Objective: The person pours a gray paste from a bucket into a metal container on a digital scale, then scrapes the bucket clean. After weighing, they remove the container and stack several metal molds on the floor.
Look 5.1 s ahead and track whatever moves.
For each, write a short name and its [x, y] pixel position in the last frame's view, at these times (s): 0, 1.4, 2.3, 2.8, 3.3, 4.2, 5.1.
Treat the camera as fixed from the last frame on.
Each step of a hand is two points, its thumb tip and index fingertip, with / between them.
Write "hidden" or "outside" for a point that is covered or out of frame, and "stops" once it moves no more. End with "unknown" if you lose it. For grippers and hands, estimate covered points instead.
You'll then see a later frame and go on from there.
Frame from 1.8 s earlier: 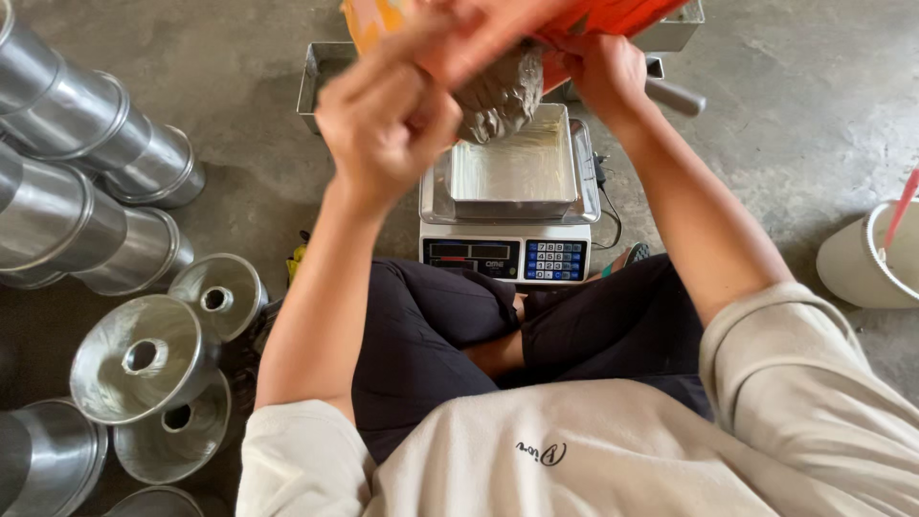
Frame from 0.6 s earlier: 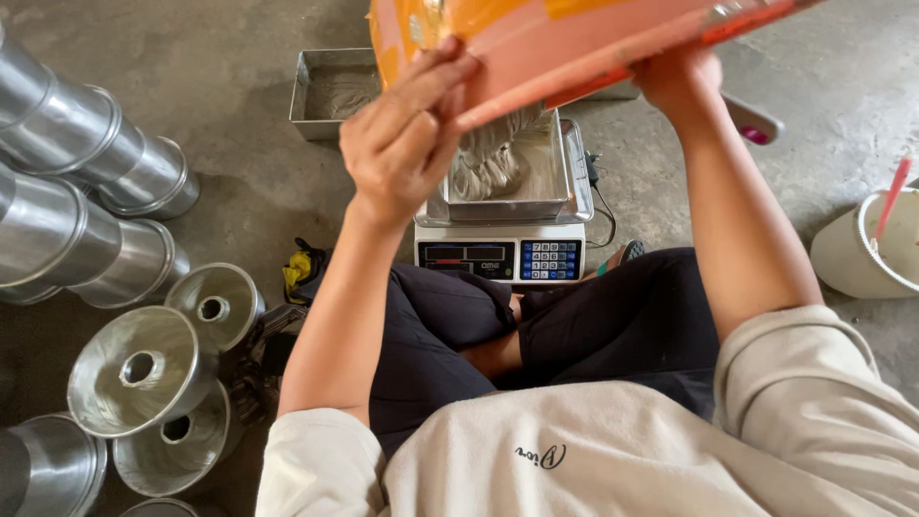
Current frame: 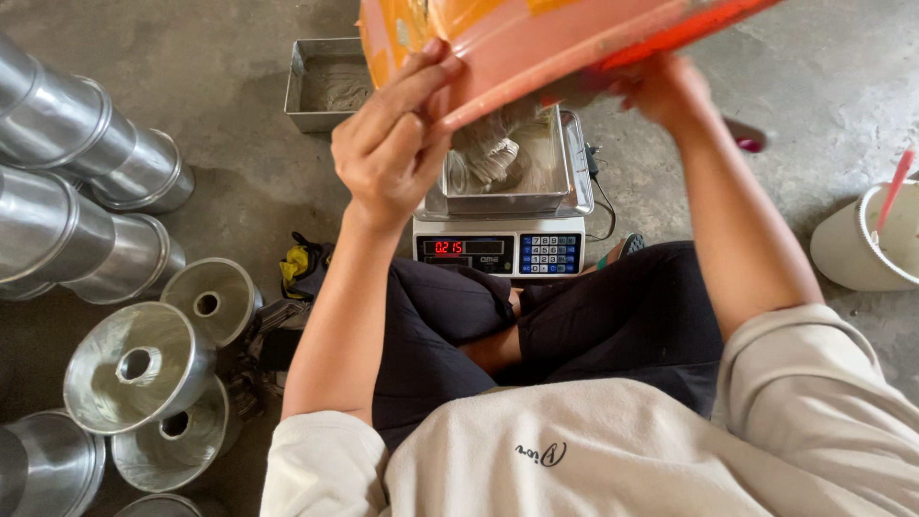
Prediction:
orange plastic basin: [538, 40] [521, 51] [520, 58] [532, 70] [550, 79] [468, 89] [443, 99]
pink spatula with gray handle: [668, 108] [628, 72] [618, 110] [596, 131] [591, 145] [637, 139] [579, 164]
left hand: [449, 82]/[410, 143] [452, 107]/[414, 142] [456, 112]/[414, 140] [448, 110]/[420, 143] [456, 110]/[426, 152] [339, 83]/[335, 97] [313, 65]/[317, 87]
right hand: [615, 80]/[608, 67] [603, 68]/[596, 58] [632, 126]/[619, 109] [597, 137]/[599, 137] [585, 152]/[579, 148] [641, 155]/[639, 134] [586, 175]/[578, 161]

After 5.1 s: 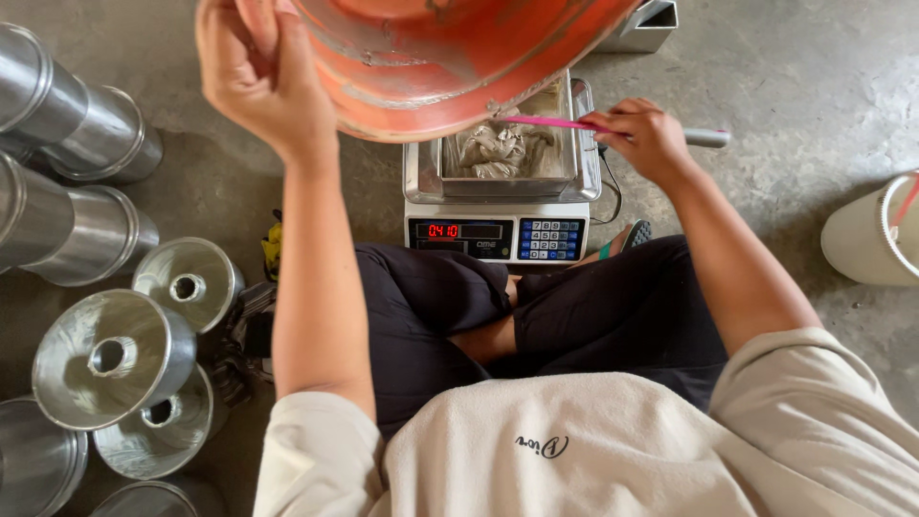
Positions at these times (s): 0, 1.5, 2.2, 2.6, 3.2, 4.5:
orange plastic basin: [438, 50] [203, 71] [398, 88] [345, 81] [206, 101] [442, 86]
pink spatula with gray handle: [589, 126] [565, 166] [550, 150] [570, 139] [581, 121] [448, 222]
left hand: [277, 2]/[284, 32] [152, 140]/[59, 118] [395, 152]/[355, 204] [349, 122]/[349, 176] [166, 184]/[150, 209] [368, 199]/[357, 230]
right hand: [596, 139]/[587, 123] [592, 183]/[562, 161] [567, 166]/[558, 140] [580, 140]/[564, 149] [596, 137]/[596, 117] [436, 176]/[424, 191]

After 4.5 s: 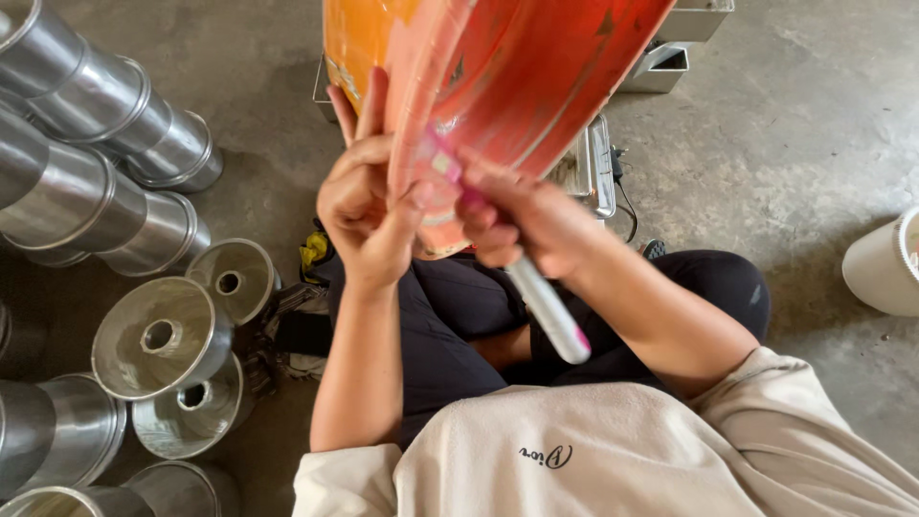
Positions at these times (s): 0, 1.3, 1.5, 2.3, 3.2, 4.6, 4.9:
orange plastic basin: [488, 86] [428, 66] [388, 70] [269, 104] [412, 181] [216, 27] [216, 50]
pink spatula with gray handle: [481, 208] [551, 188] [532, 211] [564, 143] [645, 90] [397, 97] [395, 104]
left hand: [420, 176]/[408, 203] [445, 155]/[425, 194] [433, 125]/[428, 182] [271, 153]/[264, 180] [230, 236]/[250, 199] [225, 39]/[214, 47] [240, 71]/[235, 74]
right hand: [474, 167]/[462, 181] [555, 199]/[543, 180] [543, 206]/[526, 214] [574, 159]/[573, 143] [614, 123]/[590, 117] [378, 108]/[375, 116] [378, 116]/[375, 121]

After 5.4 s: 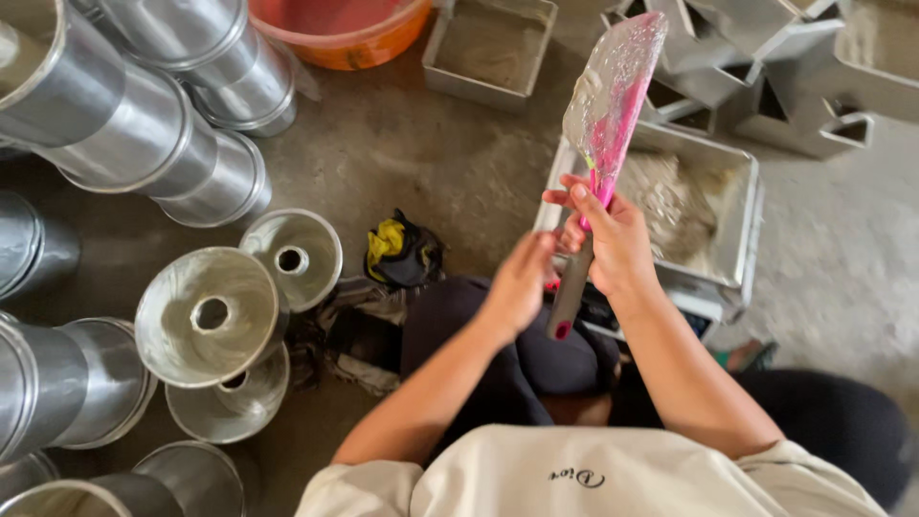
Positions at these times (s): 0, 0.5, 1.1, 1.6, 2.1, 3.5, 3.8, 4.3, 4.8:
pink spatula with gray handle: [600, 180] [688, 311] [840, 411] outside outside [736, 314] [655, 283] [633, 274] [628, 268]
paste-coated metal spoon: hidden hidden hidden hidden hidden [845, 280] [747, 242] [699, 233] [667, 252]
left hand: [550, 235]/[568, 233] [649, 360]/[659, 372] [828, 440]/[811, 449] outside outside [717, 364]/[705, 373] [644, 333]/[637, 343] [626, 317]/[620, 332] [620, 312]/[614, 326]
right hand: [578, 191]/[566, 182] [672, 328]/[652, 300] outside/[918, 388] unknown

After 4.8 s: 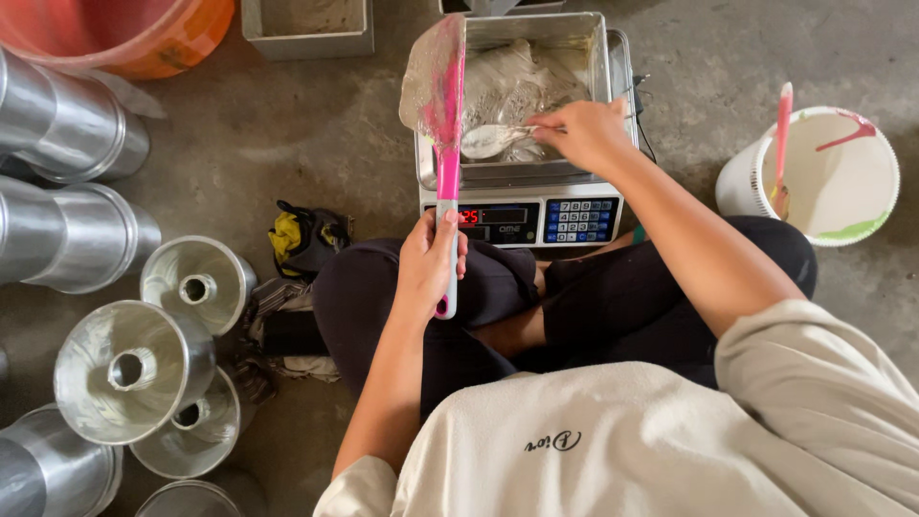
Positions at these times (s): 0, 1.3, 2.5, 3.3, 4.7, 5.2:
pink spatula with gray handle: [448, 165] [467, 167] [452, 169] [438, 168] stops
paste-coated metal spoon: [511, 135] [587, 123] [578, 53] [529, 90] [518, 142] [524, 62]
right hand: [532, 128]/[527, 125] [600, 128]/[602, 116] [595, 59]/[593, 62] [545, 94]/[536, 84] [544, 142]/[538, 132] [544, 74]/[536, 60]

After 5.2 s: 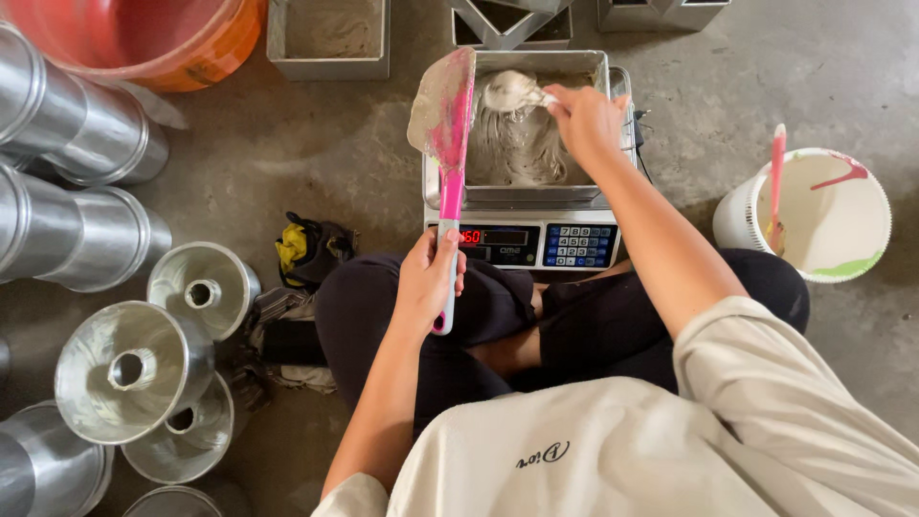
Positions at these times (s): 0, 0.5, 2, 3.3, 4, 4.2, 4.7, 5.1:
pink spatula with gray handle: [451, 190] [457, 194] [468, 199] [481, 202] [491, 200] [499, 202] stops
paste-coated metal spoon: [534, 96] [563, 142] [594, 101] [588, 93] [594, 162] [594, 155] [604, 148] [627, 111]
left hand: [453, 230]/[462, 245] [458, 232]/[467, 246] [467, 236]/[477, 249] [479, 239]/[487, 253] [489, 241]/[497, 255] [495, 245]/[502, 258] stops
right hand: [552, 108]/[545, 95] [584, 144]/[574, 135] [609, 110]/[607, 102] [598, 106]/[601, 110] [617, 164]/[620, 169] [618, 139]/[631, 149] [628, 153]/[621, 151] [650, 146]/[652, 125]

